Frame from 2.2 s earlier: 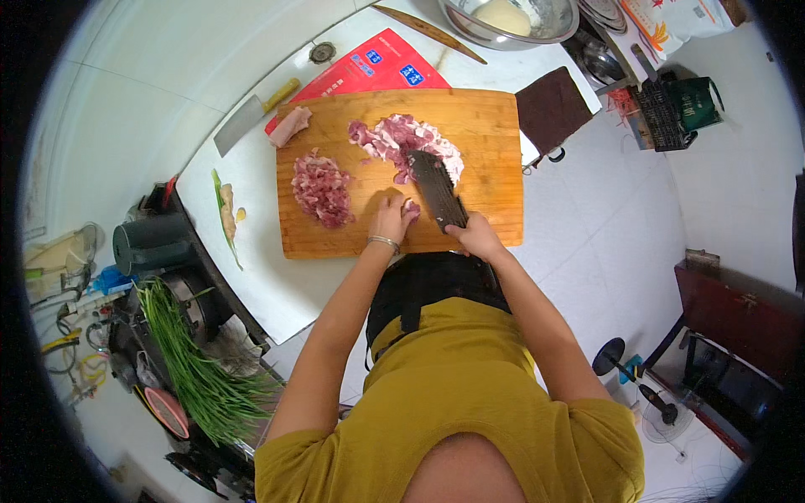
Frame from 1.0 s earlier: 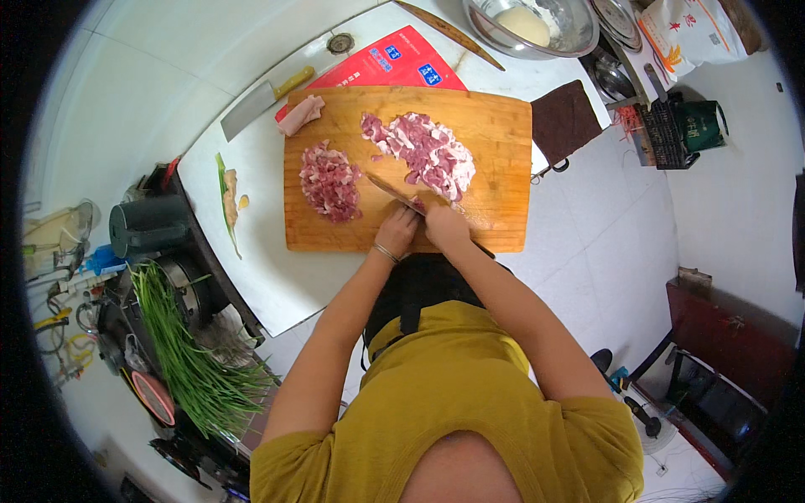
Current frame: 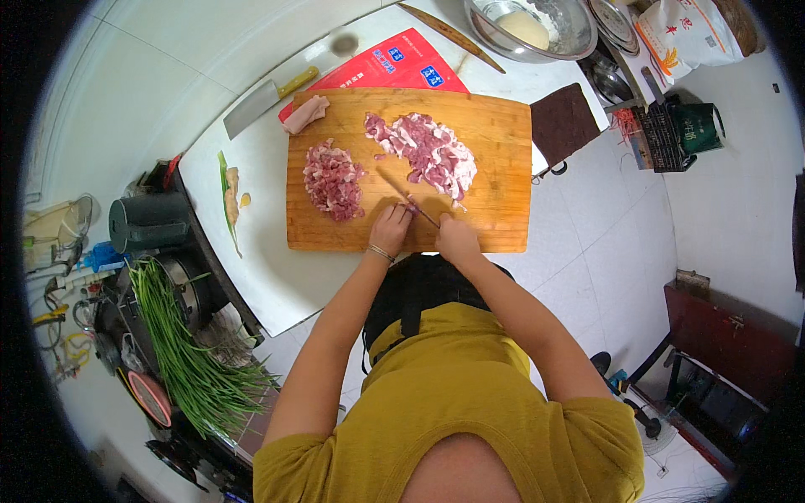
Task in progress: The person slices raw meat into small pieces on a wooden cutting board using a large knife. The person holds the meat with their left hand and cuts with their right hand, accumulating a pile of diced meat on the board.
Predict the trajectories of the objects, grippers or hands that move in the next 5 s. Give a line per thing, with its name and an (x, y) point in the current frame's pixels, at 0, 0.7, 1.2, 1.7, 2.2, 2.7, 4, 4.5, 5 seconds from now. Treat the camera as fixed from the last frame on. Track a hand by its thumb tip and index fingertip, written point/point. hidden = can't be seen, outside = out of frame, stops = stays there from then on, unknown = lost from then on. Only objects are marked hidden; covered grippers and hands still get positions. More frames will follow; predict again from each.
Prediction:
dark-bladed cleaver: (410, 199) (393, 192) (415, 190) (396, 196) (400, 183) (393, 201) (408, 215) (401, 191) (436, 191)
small bunch of raw pork strips: (410, 207) (406, 208) (410, 210) (407, 210) (409, 214) (410, 215) (405, 218) (391, 218) hidden
left hand: (405, 222)/(411, 208) (407, 222)/(412, 212) (407, 218)/(407, 208) (402, 221)/(405, 211) (405, 234)/(413, 222) (405, 234)/(411, 223) (405, 235)/(407, 227) (393, 218)/(390, 214) (413, 224)/(417, 212)
right hand: (443, 231)/(446, 227) (424, 226)/(426, 219) (447, 226)/(450, 221) (426, 233)/(430, 230) (431, 214)/(435, 210) (426, 233)/(429, 225) (440, 245)/(442, 240) (427, 221)/(433, 216) (453, 227)/(459, 211)

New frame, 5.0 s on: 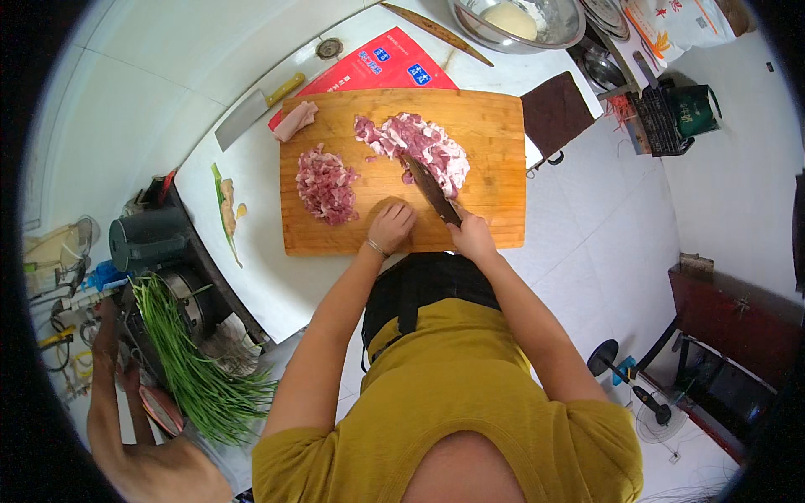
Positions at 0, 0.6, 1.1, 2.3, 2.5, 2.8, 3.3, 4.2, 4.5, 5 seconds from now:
dark-bladed cleaver: (430, 190) (447, 179) (453, 190) (422, 214) (396, 185) (408, 210) (391, 197) (394, 204) (413, 221) (423, 193)
small bunch of raw pork strips: hidden (409, 176) (410, 181) (402, 205) (403, 200) (403, 210) stops
left hand: (409, 224)/(413, 211) (374, 184)/(371, 174) (408, 192)/(405, 188) (399, 221)/(403, 213) (401, 224)/(408, 214) (398, 226)/(404, 216) (399, 222)/(406, 208) (397, 226)/(400, 217) stops
right hand: (449, 225)/(454, 209) (459, 217)/(464, 209) (464, 227)/(470, 222) (457, 242)/(458, 238) (429, 212)/(431, 209) (442, 235)/(445, 232) (426, 227)/(428, 225) (425, 235)/(428, 230) (446, 250)/(449, 246) (445, 221)/(450, 211)

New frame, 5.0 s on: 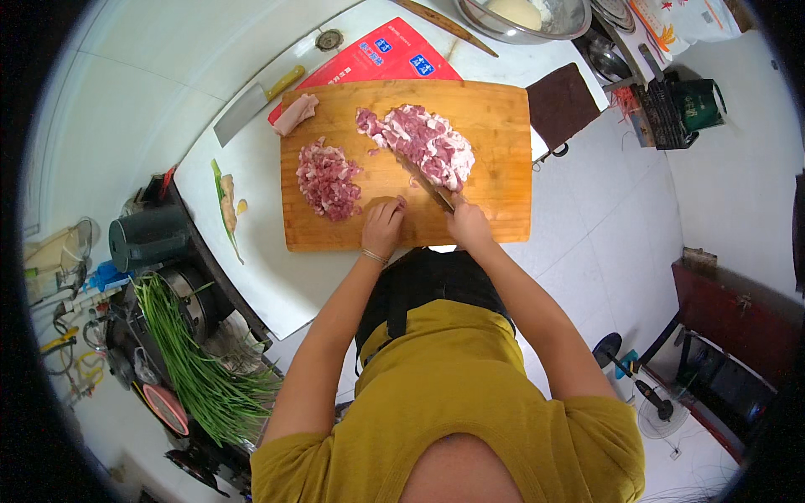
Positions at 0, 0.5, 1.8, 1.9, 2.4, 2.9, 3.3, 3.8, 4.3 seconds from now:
dark-bladed cleaver: (428, 185) (406, 201) (434, 186) (432, 185) (424, 186) (428, 193) (434, 194) (439, 191) (406, 209)
small bunch of raw pork strips: hidden hidden hidden hidden hidden (380, 136) (383, 139) (409, 201) (405, 206)
left hand: (401, 218)/(401, 212) (398, 216)/(400, 207) (417, 198)/(420, 191) (406, 209)/(410, 201) (363, 187)/(363, 178) (344, 162)/(346, 156) (383, 147)/(380, 141) (418, 209)/(398, 204) (399, 223)/(403, 212)
right hand: (450, 213)/(455, 203) (441, 227)/(444, 226) (452, 223)/(457, 210) (450, 221)/(456, 215) (440, 222)/(448, 217) (444, 228)/(449, 222) (448, 232)/(455, 225) (452, 227)/(459, 222) (441, 232)/(445, 229)

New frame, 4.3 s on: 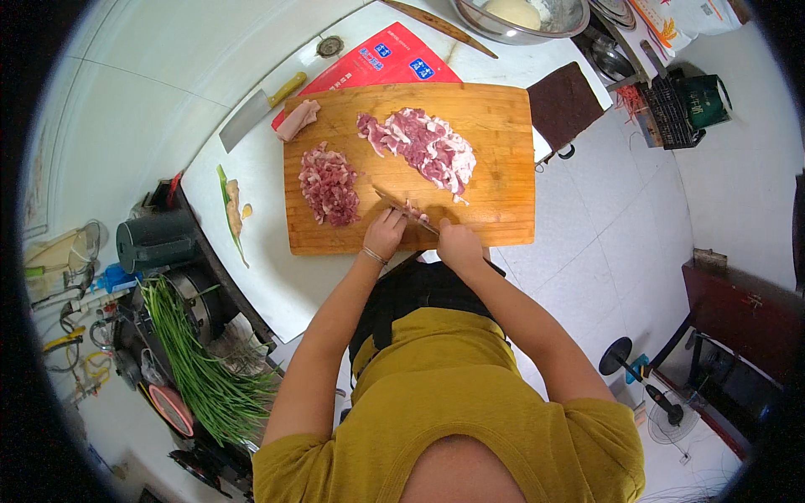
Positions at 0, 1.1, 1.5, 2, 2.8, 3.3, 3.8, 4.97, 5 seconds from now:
dark-bladed cleaver: (409, 213) (408, 184) (395, 192) (411, 190) (398, 200) (448, 184) (436, 181) (445, 193) (446, 193)
small bunch of raw pork strips: (407, 210) (411, 205) (410, 205) (413, 211) (413, 215) (436, 197) hidden hidden hidden
left hand: (402, 227)/(406, 215) (407, 223)/(411, 209) (411, 221)/(418, 207) (408, 229)/(412, 215) (410, 230)/(411, 221) (436, 210)/(439, 196) (357, 209)/(358, 199) (376, 135)/(368, 136) (375, 134)/(368, 135)
right hand: (443, 236)/(448, 233) (441, 219)/(445, 215) (432, 224)/(433, 219) (442, 223)/(448, 219) (433, 232)/(434, 224) (459, 221)/(466, 211) (449, 218)/(454, 197) (455, 230)/(462, 225) (456, 231)/(463, 226)

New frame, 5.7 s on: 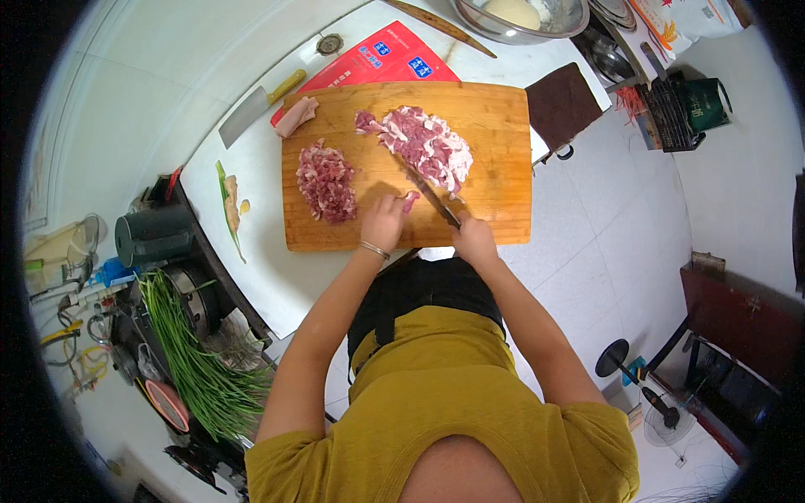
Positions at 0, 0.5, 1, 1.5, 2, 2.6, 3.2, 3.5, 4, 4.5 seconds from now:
dark-bladed cleaver: (433, 197) (401, 190) (406, 182) (397, 191) (405, 191) (418, 209) (399, 200) (412, 209) (416, 215) (405, 184)
right hand: (453, 228)/(460, 223) (437, 220)/(440, 215) (437, 209)/(440, 205) (432, 221)/(434, 213) (437, 218)/(440, 216) (450, 237)/(454, 234) (432, 230)/(434, 227) (444, 236)/(446, 234) (450, 245)/(453, 239) (435, 213)/(440, 210)

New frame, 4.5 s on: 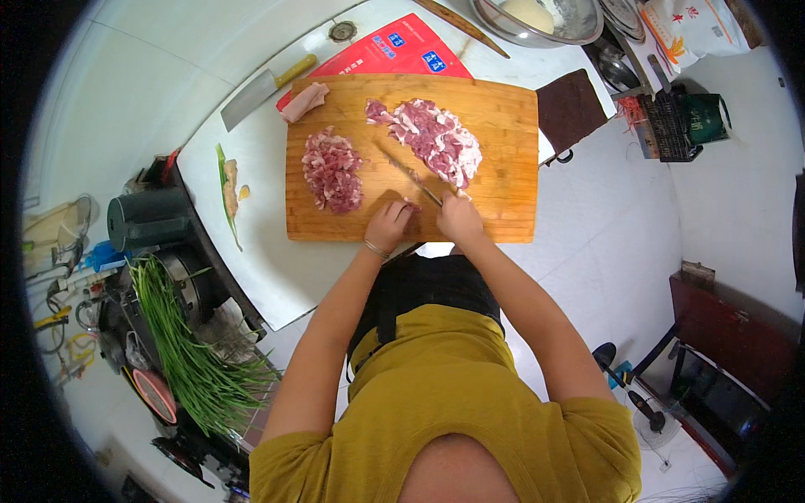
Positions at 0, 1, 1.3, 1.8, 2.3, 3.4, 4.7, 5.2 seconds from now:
dark-bladed cleaver: (413, 177) (412, 203) (415, 179) (389, 193) (389, 183) (400, 205) (452, 190) (462, 186)
small clump of raw pork: (376, 112) (376, 112) (376, 112) (376, 112) (376, 112) (376, 112) (376, 111) (422, 183)
left hand: (406, 218)/(412, 209) (407, 220)/(410, 211) (406, 222)/(410, 211) (403, 224)/(407, 212) (402, 225)/(406, 215) (401, 222)/(400, 212) (381, 122)/(381, 111) (433, 188)/(414, 182)
right hand: (442, 209)/(447, 206) (445, 237)/(448, 232) (445, 215)/(448, 212) (423, 228)/(427, 221) (422, 213)/(424, 208) (433, 231)/(436, 227) (460, 228)/(467, 222) (468, 224)/(473, 217)

